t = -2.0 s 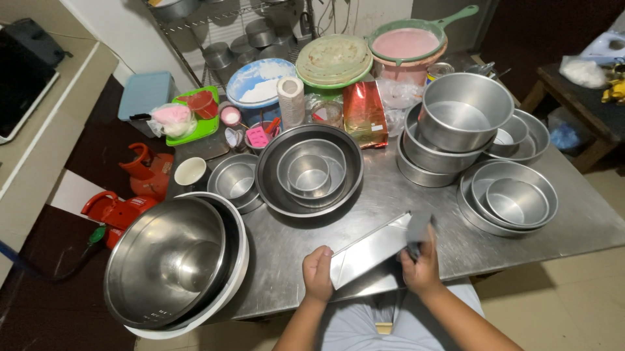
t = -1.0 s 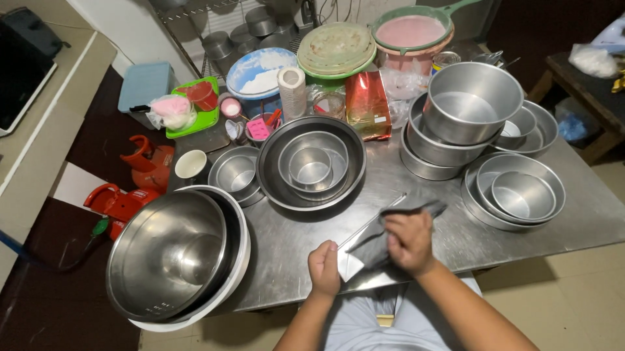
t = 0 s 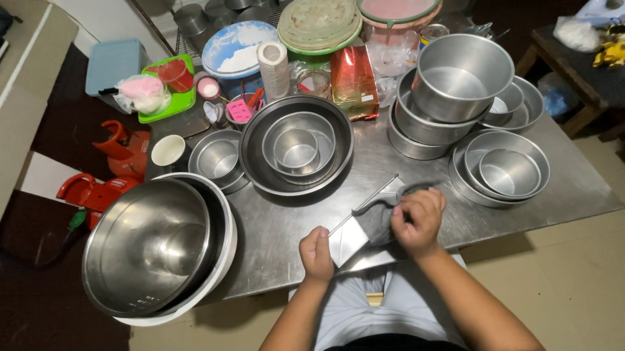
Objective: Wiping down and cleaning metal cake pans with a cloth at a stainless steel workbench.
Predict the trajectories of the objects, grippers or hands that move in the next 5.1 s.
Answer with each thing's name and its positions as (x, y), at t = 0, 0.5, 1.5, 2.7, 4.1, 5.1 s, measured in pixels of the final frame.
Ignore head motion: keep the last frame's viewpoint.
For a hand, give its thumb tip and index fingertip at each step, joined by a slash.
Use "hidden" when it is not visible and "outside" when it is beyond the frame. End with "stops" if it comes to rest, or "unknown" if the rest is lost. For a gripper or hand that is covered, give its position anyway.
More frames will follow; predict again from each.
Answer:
square metal cake pan: (369, 224) (371, 217) (369, 213) (372, 209) (370, 244) (373, 242)
grey cloth: (385, 216) (349, 236) (357, 231) (347, 240) (380, 233) (374, 226)
left hand: (323, 231)/(327, 246) (320, 228)/(325, 243) (320, 226)/(325, 241) (322, 225)/(329, 240) (324, 242)/(325, 241) (339, 242)/(325, 229)
right hand: (393, 208)/(400, 210) (344, 236)/(353, 233) (345, 254)/(350, 247) (343, 260)/(345, 251) (386, 228)/(390, 207) (368, 237)/(370, 205)

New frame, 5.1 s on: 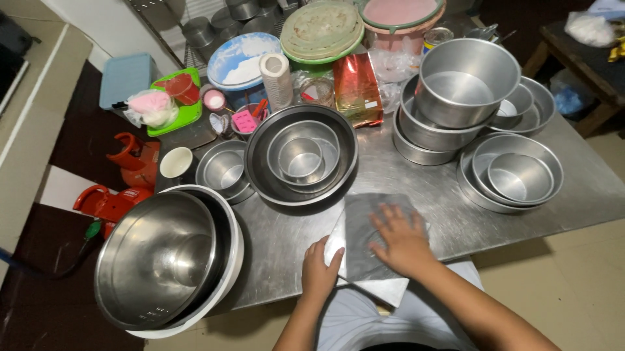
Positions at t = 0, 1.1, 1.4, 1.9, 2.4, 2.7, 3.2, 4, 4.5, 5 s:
square metal cake pan: (376, 251) (396, 229) (398, 230) (397, 230) (398, 231) (405, 229) (405, 229) (401, 220) (382, 222) (382, 222)
grey cloth: (377, 234) (367, 218) (369, 219) (370, 220) (364, 211) (386, 205) (409, 241) (387, 208) (364, 214) (363, 215)
left hand: (342, 251)/(328, 237) (371, 270)/(358, 265) (360, 267)/(353, 257) (347, 260)/(354, 258) (388, 260)/(365, 232) (401, 268)/(376, 227) (378, 264)/(377, 231) (396, 264)/(379, 246) (471, 273)/(452, 262) (537, 341)/(543, 333)
right hand: (371, 245)/(372, 212) (353, 232)/(347, 207) (353, 233)/(348, 208) (357, 232)/(354, 211) (360, 236)/(352, 206) (377, 219)/(378, 187) (404, 252)/(413, 220) (375, 217)/(381, 190) (353, 224)/(352, 196) (354, 224)/(353, 196)

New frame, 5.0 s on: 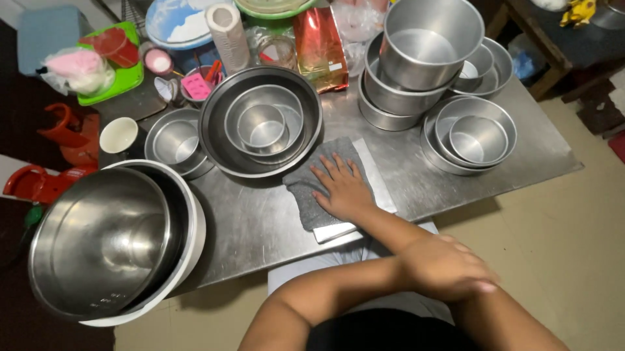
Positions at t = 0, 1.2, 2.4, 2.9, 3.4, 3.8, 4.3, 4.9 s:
square metal cake pan: (344, 191) (339, 186) (349, 191) (350, 190) (354, 198) stops
grey cloth: (324, 185) (368, 193) (369, 189) (322, 181) (353, 211) (345, 210) (347, 207) (344, 213)
left hand: (486, 292)/(491, 284) (316, 202)/(293, 185) (321, 201)/(299, 181) (315, 200)/(307, 187) (316, 204)/(305, 184) (316, 196)/(317, 186) (351, 225)/(351, 201) (336, 216)/(331, 194)
right hand: (315, 195)/(313, 166) (385, 201)/(387, 180) (377, 195)/(377, 172) (315, 188)/(312, 163) (333, 259)/(330, 207) (323, 248)/(321, 216) (324, 245)/(316, 224) (345, 209)/(338, 215)

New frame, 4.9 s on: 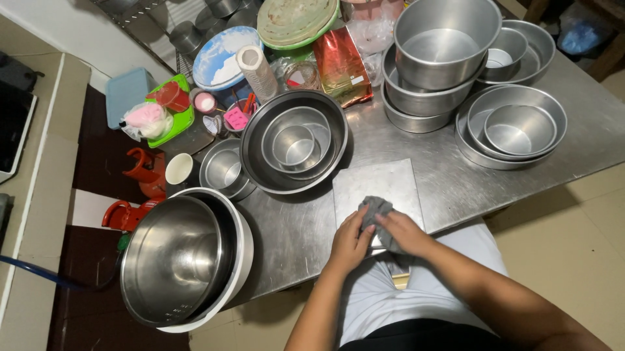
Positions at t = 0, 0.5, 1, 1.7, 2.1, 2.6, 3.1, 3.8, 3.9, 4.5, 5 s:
square metal cake pan: (379, 205) (379, 205) (379, 205) (379, 205) (379, 205) (383, 206) (396, 186) (397, 197) (392, 216) (397, 224) (394, 217)
grey cloth: (381, 222) (382, 217) (381, 225) (388, 212) (406, 171) (369, 235) (367, 170) (426, 172) (425, 189) (441, 187) (451, 185)
left hand: (371, 225)/(365, 205) (368, 217)/(364, 200) (360, 220)/(362, 208) (365, 222)/(366, 215) (377, 226)/(373, 210) (352, 207)/(348, 193) (368, 221)/(349, 199) (370, 223)/(345, 196) (367, 219)/(341, 195) (340, 218)/(335, 198) (331, 227)/(347, 222)
right hand: (382, 219)/(376, 225) (389, 199)/(375, 206) (377, 211)/(369, 226) (391, 193)/(376, 195) (404, 192)/(395, 172) (362, 267)/(374, 252) (361, 198)/(367, 183) (412, 182)/(434, 188) (413, 198)/(434, 203) (423, 195)/(430, 184) (438, 199)/(436, 178)

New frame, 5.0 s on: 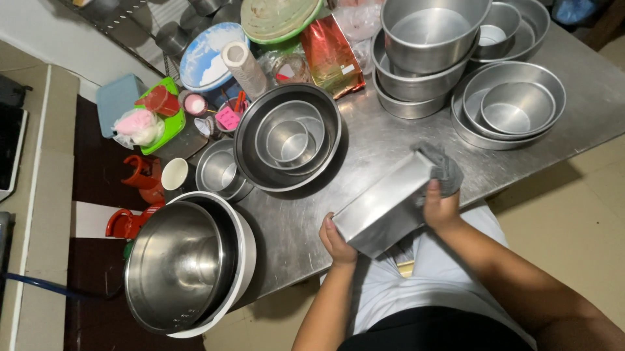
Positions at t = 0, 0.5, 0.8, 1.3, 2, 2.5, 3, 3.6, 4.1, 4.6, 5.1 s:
square metal cake pan: (386, 207) (391, 192) (384, 201) (387, 186) (381, 189) (388, 186) (380, 195) (385, 193) (371, 193) (365, 195) (369, 197)
grey cloth: (441, 170) (361, 206) (396, 164) (363, 237) (382, 175) (343, 220) (392, 151) (332, 223) (411, 145) (418, 179) (418, 178)
left hand: (326, 222)/(342, 214) (329, 216)/(345, 205) (329, 216)/(347, 209) (325, 210)/(347, 204) (326, 216)/(341, 204) (354, 217)/(341, 222) (328, 220)/(343, 209) (333, 227)/(337, 212) (318, 221)/(331, 206) (310, 221)/(324, 206) (320, 231)/(333, 218)
right hand: (430, 184)/(427, 163) (359, 240)/(356, 213) (384, 194)/(391, 161) (358, 272)/(353, 234) (368, 217)/(380, 181) (355, 255)/(355, 232) (392, 159)/(397, 143) (341, 243)/(346, 225) (404, 160)/(404, 149) (411, 182)/(412, 179) (408, 183)/(407, 181)

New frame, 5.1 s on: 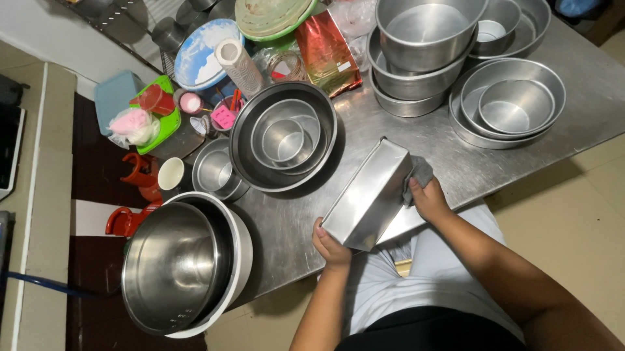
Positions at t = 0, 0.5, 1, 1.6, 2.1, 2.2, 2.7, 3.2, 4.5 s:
square metal cake pan: (367, 195) (374, 195) (369, 201) (373, 197) (374, 216) (375, 225) (391, 230) (392, 230) (375, 197)
grey cloth: (417, 175) (356, 222) (387, 164) (419, 168) (412, 171) (414, 182) (430, 199) (428, 198) (418, 193)
left hand: (318, 229)/(331, 216) (326, 232)/(340, 217) (325, 230)/(342, 220) (320, 232)/(338, 221) (311, 232)/(330, 233) (309, 238)/(330, 238) (327, 248)/(338, 244) (329, 246)/(338, 244) (376, 253)/(360, 239)
right hand: (407, 180)/(406, 177) (360, 247)/(362, 208) (385, 181)/(394, 155) (420, 169)/(410, 173) (424, 170)/(411, 173) (423, 176)/(409, 181) (434, 200)/(420, 204) (433, 197)/(420, 199) (412, 208)/(425, 212)

